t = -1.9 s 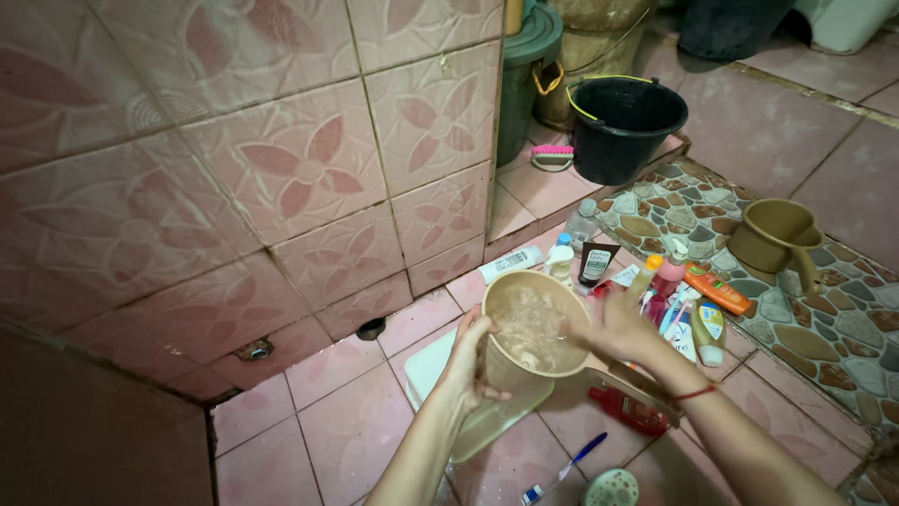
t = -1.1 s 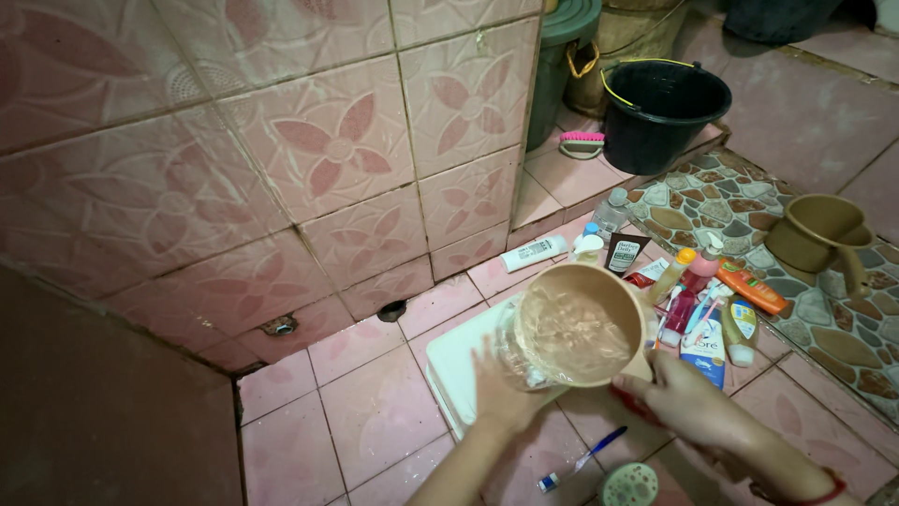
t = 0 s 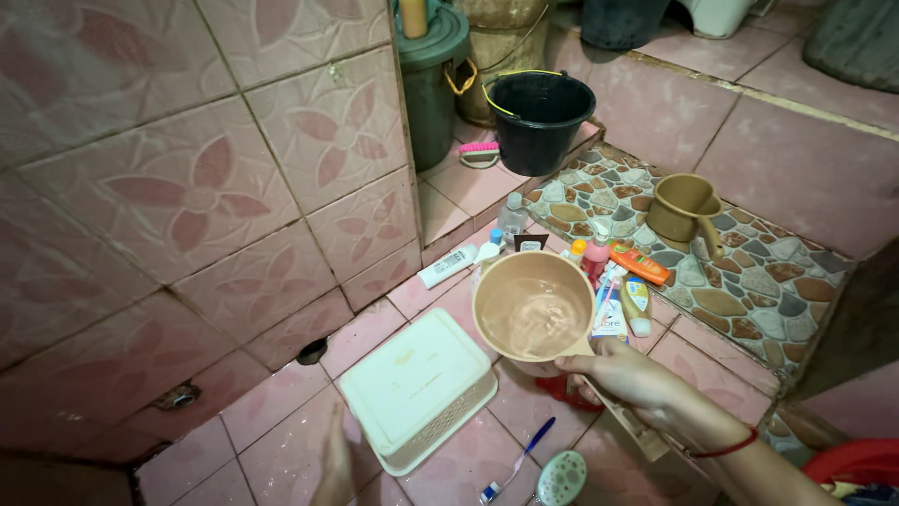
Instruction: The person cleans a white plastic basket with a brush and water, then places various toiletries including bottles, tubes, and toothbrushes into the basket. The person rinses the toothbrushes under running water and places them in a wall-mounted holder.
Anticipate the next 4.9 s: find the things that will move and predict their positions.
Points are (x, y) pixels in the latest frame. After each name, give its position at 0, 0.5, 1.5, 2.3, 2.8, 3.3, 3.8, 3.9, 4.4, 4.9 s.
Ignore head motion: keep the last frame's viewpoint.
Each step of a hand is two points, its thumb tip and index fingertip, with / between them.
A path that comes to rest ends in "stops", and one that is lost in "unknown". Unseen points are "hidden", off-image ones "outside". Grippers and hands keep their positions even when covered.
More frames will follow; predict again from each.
beige water dipper: (534, 309) (530, 327) (493, 260) (509, 258) (480, 283) (527, 253) (517, 267) (515, 267) (530, 244) (489, 258)
white plastic basket: (417, 389) (413, 379) (450, 354) (440, 379) (449, 401) (443, 401) (444, 399) (448, 399) (451, 382) (452, 387)
left hand: (336, 402)/(348, 422) (341, 392)/(359, 399) (433, 319)/(414, 311) (400, 356)/(421, 355) (434, 353)/(436, 361) (402, 408)/(401, 392) (450, 329)/(432, 334) (450, 335)/(442, 344) (421, 355)/(418, 357) (442, 339)/(421, 329)
right hand: (560, 360)/(568, 367) (553, 375)/(561, 388) (517, 323)/(545, 303) (532, 322)/(566, 327) (513, 341)/(545, 328) (546, 313)/(580, 309) (537, 324)/(571, 316) (537, 323)/(573, 318) (552, 309)/(585, 301) (518, 320)/(554, 296)

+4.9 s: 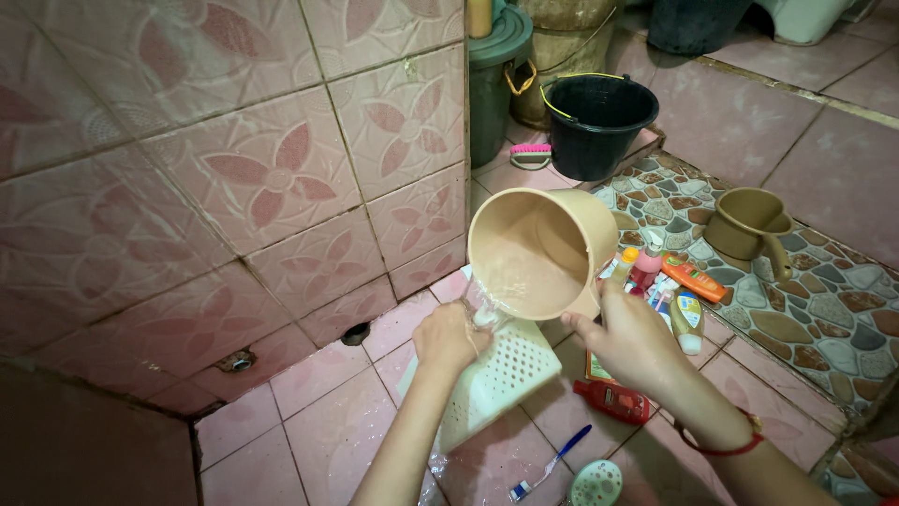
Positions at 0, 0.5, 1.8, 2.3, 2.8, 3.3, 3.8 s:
beige water dipper: (541, 254) (562, 243) (578, 255) (604, 238) (560, 258) stops
white plastic basket: (492, 379) (494, 365) (518, 371) (497, 366) (489, 379) (485, 371) (462, 343)
left hand: (485, 331)/(465, 319) (470, 323)/(460, 334) (567, 354)/(524, 314) (494, 324)/(477, 327) (510, 389)/(497, 342) (451, 336)/(435, 338) (491, 392)/(472, 367)
right hand: (567, 319)/(605, 297) (583, 309)/(619, 291) (611, 321)/(647, 302) (628, 314)/(670, 292) (596, 327)/(630, 308) (591, 329)/(620, 300) (587, 326)/(624, 308)

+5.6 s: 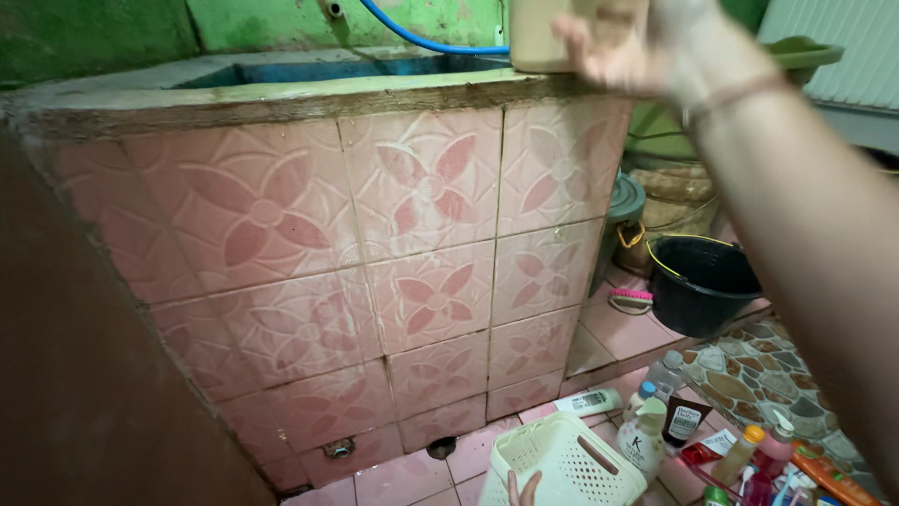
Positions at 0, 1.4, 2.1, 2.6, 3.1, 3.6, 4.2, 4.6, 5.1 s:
white plastic basket: (562, 467) (563, 482) (549, 501) (554, 478) (514, 469) (533, 469) outside (566, 501) (572, 496)
white pump bottle: (642, 440) (642, 440) (642, 440) (642, 440) (642, 440) (642, 440) (642, 440) (642, 440) (677, 419)
left hand: outside (521, 426)/(505, 430) outside outside/(492, 475) (447, 495)/(440, 474) (463, 499)/(454, 485) outside outside/(480, 497) outside/(483, 487)

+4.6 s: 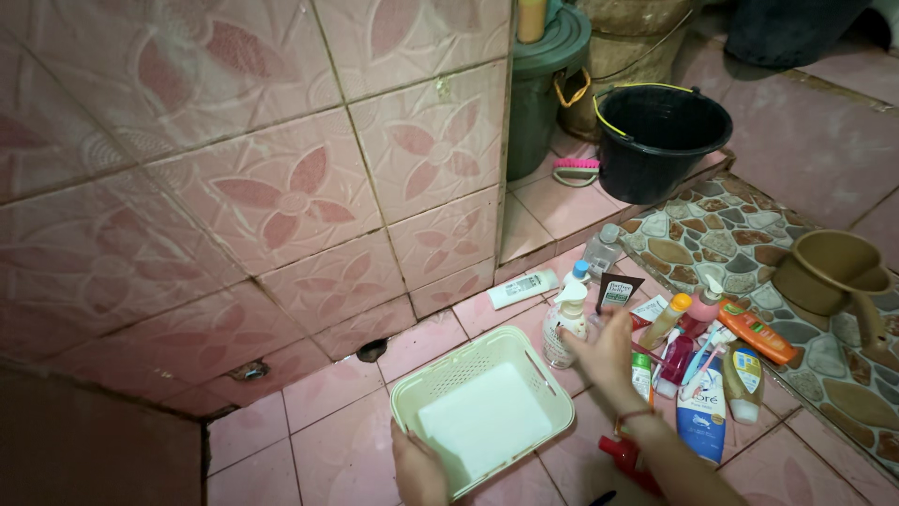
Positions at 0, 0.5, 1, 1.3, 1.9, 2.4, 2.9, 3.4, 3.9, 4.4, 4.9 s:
white plastic basket: (482, 412) (486, 408) (505, 411) (503, 406) (511, 408) (509, 401) stops
white pump bottle: (566, 327) (592, 328) (540, 347) (539, 349) (549, 349) stops
blue and white Biore bottle: (701, 408) (701, 408) (701, 408) (701, 408) (701, 408) (694, 404) (746, 368) (655, 373) (573, 393) (577, 393) (567, 395)
left hand: (409, 434)/(394, 418) (423, 439)/(392, 411) (449, 434)/(416, 400) (449, 433)/(415, 402) (452, 430)/(420, 403) stops
right hand: (562, 333)/(601, 310) (579, 328)/(604, 309) (531, 350)/(552, 321) (525, 360)/(548, 335) (562, 366)/(583, 326) (682, 426)/(718, 423) (737, 380)/(752, 377) (683, 392)/(664, 359) (578, 385)/(583, 354) (579, 387)/(583, 337) (567, 389)/(571, 367)

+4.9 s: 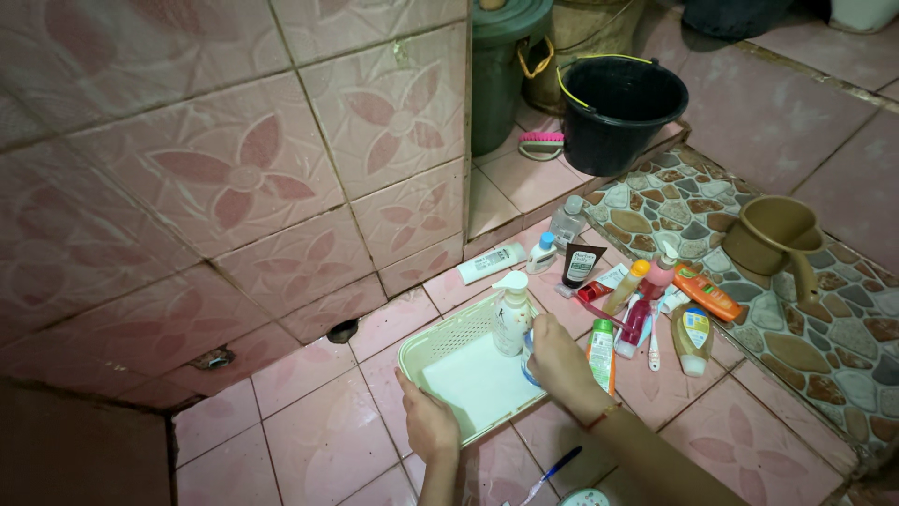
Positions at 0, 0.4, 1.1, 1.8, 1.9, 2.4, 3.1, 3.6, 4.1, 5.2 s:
white pump bottle: (511, 316) (511, 316) (511, 316) (511, 316) (511, 316) (511, 316) (511, 316) (514, 308) (450, 340) (429, 353)
blue and white Biore bottle: (531, 356) (538, 349) (545, 343) (545, 343) (545, 343) (545, 343) (545, 343) (545, 343) (545, 343) (509, 338)
red bottle: (601, 421) (601, 421) (601, 421) (600, 421) (583, 412) (521, 355) (520, 358) (475, 379) stops
left hand: (425, 393)/(394, 371) (424, 394)/(394, 373) (429, 396)/(398, 374) (432, 391)/(401, 372) (433, 391)/(402, 372) (436, 392)/(404, 372) (432, 390)/(401, 371) (433, 392)/(401, 369) (434, 392)/(400, 367) (461, 369)/(405, 340)
right hand: (536, 353)/(539, 331) (538, 350)/(556, 317) (577, 484)/(587, 474) (598, 427)/(587, 396) (586, 418)/(575, 382) (524, 359)/(531, 345) (516, 363)/(528, 347) (504, 304)/(534, 268) (455, 348)/(447, 320) (523, 347)/(519, 313)

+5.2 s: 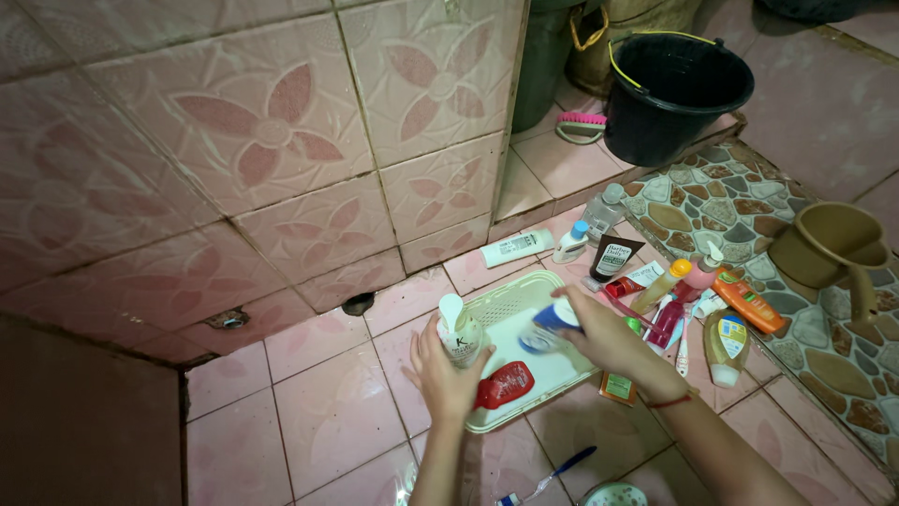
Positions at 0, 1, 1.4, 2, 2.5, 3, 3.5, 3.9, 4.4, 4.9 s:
white pump bottle: (461, 333) (476, 362) stops
blue and white Biore bottle: (551, 326) (456, 329) stops
red bottle: (503, 385) (511, 395) (556, 311) (554, 303) (518, 324) (487, 323) stops
orange bottle with green cap: (620, 377) (620, 377) (620, 377) (620, 377) (620, 377) (620, 377) (620, 377) (632, 345) (632, 272) (535, 311)
left hand: (490, 352)/(434, 318) (493, 379)/(459, 351) (491, 377)/(457, 352) (491, 377)/(459, 350) (491, 381)/(463, 349) (489, 386)/(458, 355) (514, 404)/(484, 388) (558, 414)/(535, 397) (561, 404)/(531, 402) (560, 403)/(530, 401)
right hand: (558, 336)/(555, 300) (526, 391)/(506, 359) (557, 329)/(555, 304) (536, 317)/(545, 284) (504, 343)/(516, 318) (486, 341)/(488, 315) (589, 305)/(590, 292) (613, 380)/(634, 378) (635, 282)/(638, 271) (525, 301)/(528, 298)

